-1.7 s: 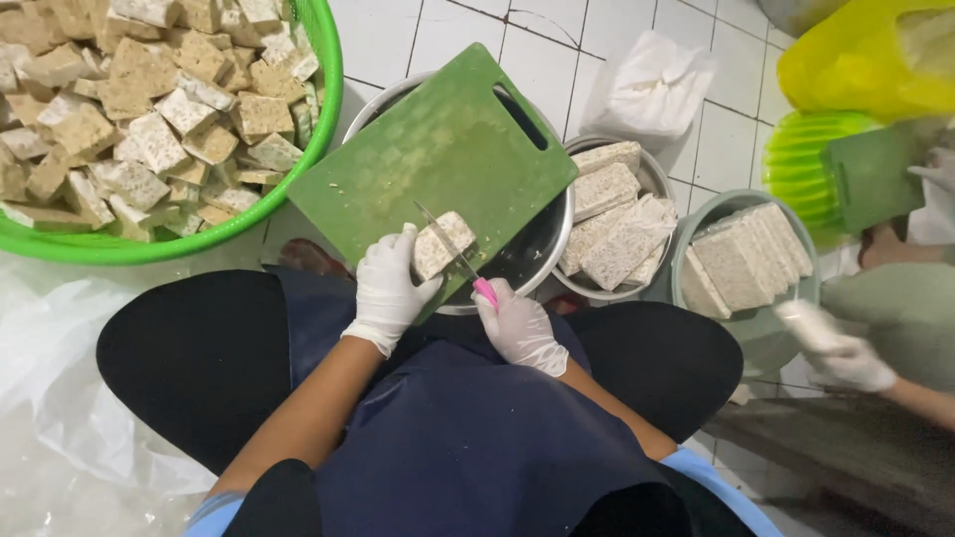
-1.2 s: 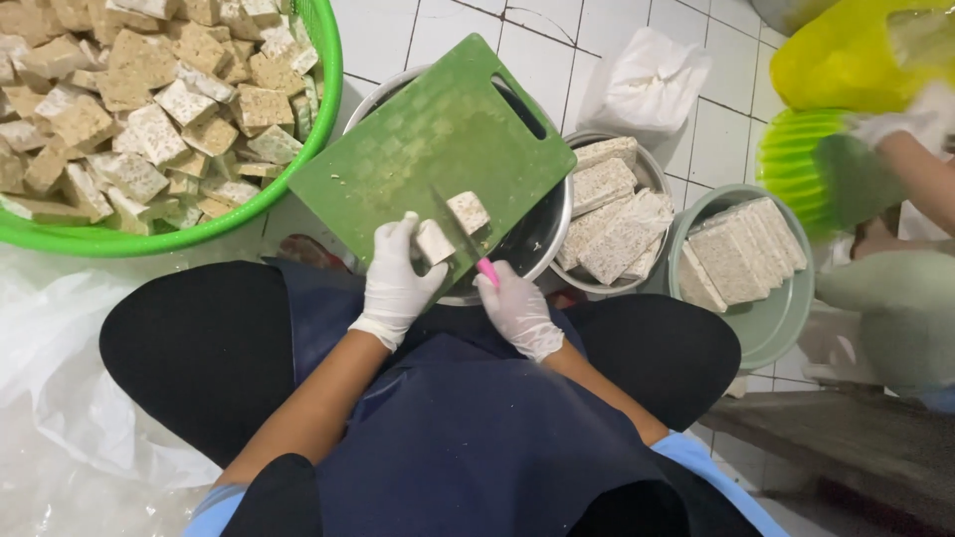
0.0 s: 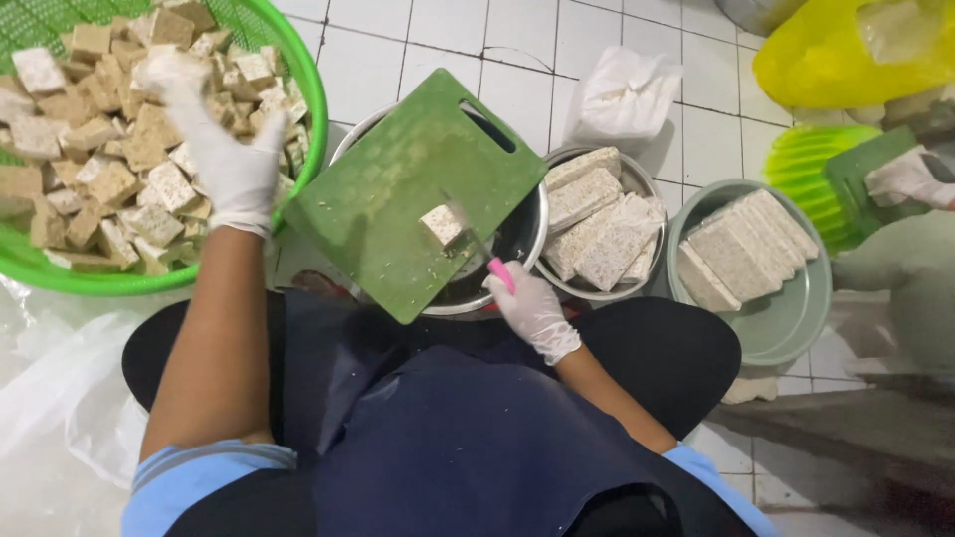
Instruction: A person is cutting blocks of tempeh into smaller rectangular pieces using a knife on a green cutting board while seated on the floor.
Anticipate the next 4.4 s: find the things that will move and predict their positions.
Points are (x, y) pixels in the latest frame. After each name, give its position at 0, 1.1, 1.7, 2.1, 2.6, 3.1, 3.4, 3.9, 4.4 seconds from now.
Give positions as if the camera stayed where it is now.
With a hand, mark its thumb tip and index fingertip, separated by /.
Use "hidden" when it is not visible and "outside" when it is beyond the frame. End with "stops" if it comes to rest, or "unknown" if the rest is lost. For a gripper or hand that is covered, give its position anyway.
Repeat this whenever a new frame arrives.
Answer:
pink-handled knife: (480, 246) (437, 265) (527, 282) (779, 257) (812, 285) (768, 253) (640, 208) (448, 211) (438, 213)
large tempeh block: (618, 242) (618, 242) (618, 242) (618, 242) (617, 240) (582, 217) (425, 194) (395, 209) (407, 202)
small tempeh piece: (442, 225) (418, 253) (274, 166) hidden hidden hidden hidden hidden hidden
left hand: (293, 118)/(203, 93) (432, 279)/(406, 237) (330, 180)/(268, 160) (620, 189)/(617, 133) (644, 217)/(642, 200) (567, 212)/(541, 189) (413, 211)/(388, 206) (392, 279)/(321, 219) (403, 283)/(345, 217)
right hand: (490, 278)/(501, 283) (453, 304)/(470, 303) (547, 312)/(558, 315) (734, 288)/(729, 270) (761, 299)/(751, 284) (725, 271)/(707, 262) (610, 241)/(604, 243) (470, 246)/(479, 239) (461, 243)/(476, 242)

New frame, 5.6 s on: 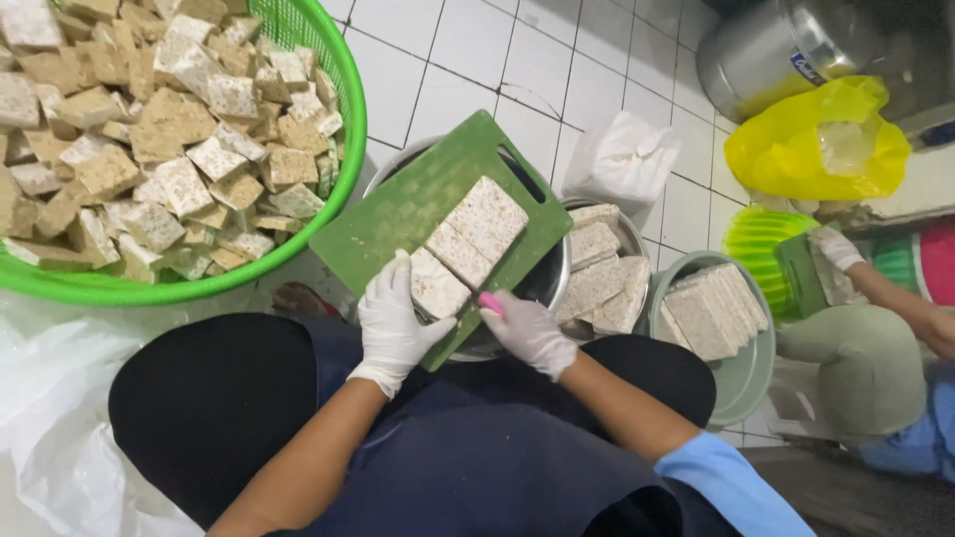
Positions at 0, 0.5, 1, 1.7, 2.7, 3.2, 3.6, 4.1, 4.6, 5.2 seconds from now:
pink-handled knife: (466, 280) (502, 228) (505, 260) (441, 318) (456, 328) (443, 330) (490, 321) (513, 297) (464, 318) (455, 326)
large tempeh block: (464, 248) (463, 241) (476, 224) stops
small tempeh piece: hidden hidden (428, 305) (422, 318) (426, 311) (425, 310) (256, 220) hidden hidden hidden
left hand: (448, 326)/(403, 254) (447, 326)/(404, 248) (430, 340)/(396, 287) (430, 348)/(402, 299) (426, 330)/(407, 302) (441, 333)/(410, 284) (265, 221)/(234, 207) (456, 312)/(448, 262) (443, 325)/(414, 284) (462, 322)/(437, 259)
right hand: (483, 307)/(498, 308) (516, 259)/(530, 262) (512, 302)/(521, 299) (464, 355)/(479, 353) (482, 364)/(495, 358) (462, 362)/(478, 359) (509, 360)/(516, 357) (527, 339)/(531, 335) (483, 353)/(487, 345) (463, 353)/(479, 352)

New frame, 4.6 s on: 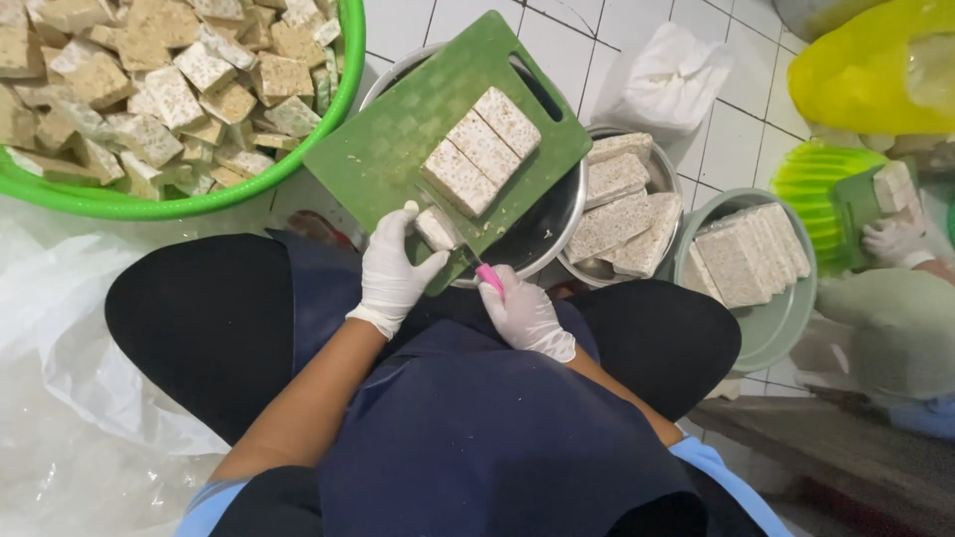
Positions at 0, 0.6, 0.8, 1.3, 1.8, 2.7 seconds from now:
pink-handled knife: (467, 251) (459, 259) (465, 263) (557, 206) (518, 217) (479, 230)
small tempeh piece: (437, 230) (444, 231) (401, 204) hidden hidden hidden
tempeh strip: hidden hidden hidden (475, 186) (457, 217) (448, 219)
left hand: (445, 256)/(415, 213) (465, 253)/(438, 185) (415, 209)/(388, 174) (455, 193)/(460, 137) (443, 252)/(430, 201) (449, 252)/(420, 200)
right hand: (486, 286)/(492, 279) (466, 286)/(483, 287) (483, 295)/(495, 294) (555, 251)/(558, 248) (527, 266)/(530, 261) (493, 271)/(503, 270)

